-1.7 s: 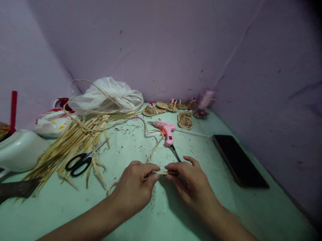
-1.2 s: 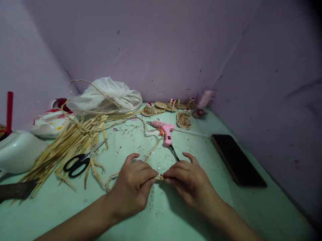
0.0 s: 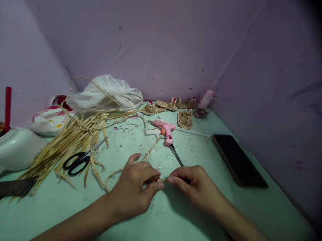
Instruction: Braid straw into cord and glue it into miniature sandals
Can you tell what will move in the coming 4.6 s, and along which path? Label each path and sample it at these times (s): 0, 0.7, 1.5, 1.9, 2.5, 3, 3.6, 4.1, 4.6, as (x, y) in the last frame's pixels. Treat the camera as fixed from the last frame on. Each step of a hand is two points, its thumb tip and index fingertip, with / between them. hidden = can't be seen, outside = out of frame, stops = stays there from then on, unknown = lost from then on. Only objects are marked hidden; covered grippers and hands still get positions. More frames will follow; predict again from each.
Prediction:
braided straw cord: (162, 179) (162, 178) (163, 174) (160, 172) (149, 163) (148, 163) (148, 170) (144, 171) (144, 172)
pink hot glue gun: (167, 129) (167, 129) (167, 129) (167, 129) (167, 129) (162, 128) (188, 146) (188, 159) (188, 170)
left hand: (160, 185)/(161, 180) (158, 181)/(155, 187) (157, 175)/(156, 182) (152, 172)/(160, 176) (136, 165)/(137, 175) (132, 165)/(134, 171) (132, 171)/(135, 177) (133, 171)/(138, 175) (133, 172)/(138, 175)
right hand: (168, 178)/(169, 188) (172, 171)/(176, 184) (178, 162)/(173, 163) (171, 171)/(167, 178) (178, 149)/(178, 152) (162, 130)/(162, 133) (184, 164)/(179, 155) unknown

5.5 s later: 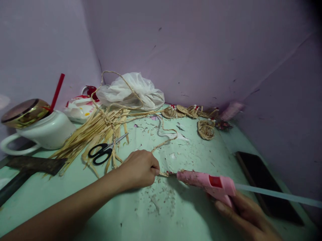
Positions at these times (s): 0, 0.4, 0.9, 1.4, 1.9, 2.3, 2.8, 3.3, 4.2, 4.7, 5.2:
braided straw cord: (164, 175) (165, 175) (167, 175) (168, 174) (169, 174) (169, 174) (169, 174) (172, 170) (178, 161) (187, 174) (186, 181)
pink hot glue gun: (212, 183) (213, 183) (215, 183) (221, 183) (228, 183) (233, 185) (241, 183) (213, 141) (192, 136) stops

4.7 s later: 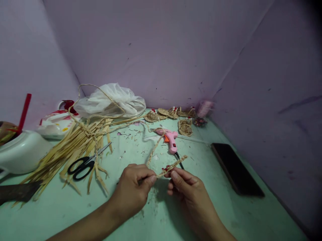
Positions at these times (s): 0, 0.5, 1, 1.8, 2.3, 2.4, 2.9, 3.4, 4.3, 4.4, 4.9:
braided straw cord: (164, 173) (164, 179) (162, 188) (161, 181) (159, 176) (158, 176) (157, 178) (157, 179) (160, 190) (161, 191) (158, 188)
left hand: (156, 176)/(156, 188) (152, 182)/(158, 184) (151, 184)/(158, 186) (153, 178)/(154, 182) (149, 174)/(144, 180) (150, 174)/(143, 180) (145, 174)/(151, 172) (145, 175)/(153, 175) (154, 188)/(155, 193) (155, 188)/(155, 193) (153, 189)/(155, 189)
right hand: (169, 171)/(166, 173) (169, 172)/(167, 172) (163, 183)/(160, 190) (162, 186)/(157, 189) (166, 183)/(159, 178) (166, 185)/(158, 178) (166, 187)/(157, 180) (167, 190)/(157, 182) (166, 195)/(159, 181) (166, 196)/(162, 176) (168, 192)/(163, 191)

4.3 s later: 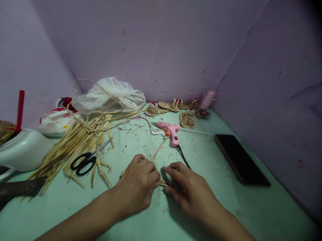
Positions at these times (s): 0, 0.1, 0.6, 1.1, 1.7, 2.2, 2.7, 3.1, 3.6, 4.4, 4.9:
braided straw cord: (163, 183) (164, 183) (161, 180) (160, 179) (158, 177) (158, 176) (158, 176) (159, 178) stops
left hand: (157, 180)/(157, 186) (157, 180)/(157, 185) (155, 181)/(158, 181) (154, 181)/(157, 182) (148, 170)/(152, 173) (147, 170)/(151, 174) (148, 169)/(150, 175) (148, 171)/(149, 177) stops
right hand: (169, 187)/(161, 174) (168, 188)/(164, 169) (170, 184)/(166, 183) (170, 181)/(165, 183) (172, 181)/(166, 181) (172, 181)/(166, 181) (171, 181)/(166, 181) (173, 183)/(168, 183) (174, 184)/(168, 182) (179, 184)/(174, 190) (190, 168)/(198, 184)

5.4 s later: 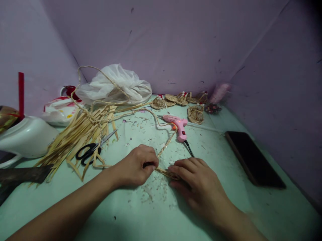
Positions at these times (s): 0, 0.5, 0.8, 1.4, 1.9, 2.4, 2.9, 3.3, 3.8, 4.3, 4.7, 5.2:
braided straw cord: (164, 172) (162, 172) (163, 172) (169, 175) (171, 174) (170, 174) (167, 176) (166, 178) (167, 178) (174, 178) (172, 179) (171, 179)
left hand: (153, 165)/(157, 172) (153, 166)/(158, 172) (153, 166)/(158, 171) (159, 174)/(163, 176) (156, 174)/(162, 177) (156, 173)/(160, 176) (156, 176)/(160, 181) (154, 177)/(156, 184) (158, 179)/(160, 182) (157, 180)/(159, 185) (156, 179)/(158, 184) (159, 180)/(160, 185)
right hand: (175, 179)/(168, 172) (176, 182)/(169, 183) (178, 180)/(170, 177) (185, 179)/(176, 179) (184, 176)/(176, 174) (203, 158)/(194, 156) (173, 178)/(167, 175) (177, 179)/(171, 182) (177, 181)/(171, 184) (188, 176)/(184, 177) (187, 182)/(183, 183) (186, 185)/(176, 184)

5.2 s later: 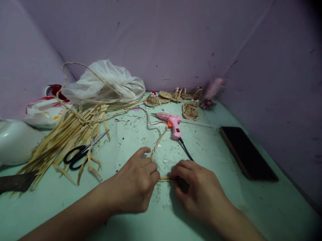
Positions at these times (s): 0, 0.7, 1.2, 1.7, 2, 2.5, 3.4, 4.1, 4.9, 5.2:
braided straw cord: (165, 179) (164, 176) (166, 171) (163, 173) (165, 174) (165, 175) (166, 174) (171, 174) stops
left hand: (152, 181)/(153, 186) (148, 177)/(158, 177) (147, 170)/(159, 169) (149, 173)/(160, 172) (157, 176)/(165, 170) (153, 173)/(162, 174) (158, 178)/(159, 179) (162, 176)/(162, 181) stops
right hand: (180, 184)/(170, 183) (174, 180)/(169, 180) (176, 178)/(171, 170) (173, 178)/(168, 179) (172, 178)/(167, 178) (174, 176)/(170, 176) (174, 178)/(171, 180) (181, 177)/(175, 175) stops

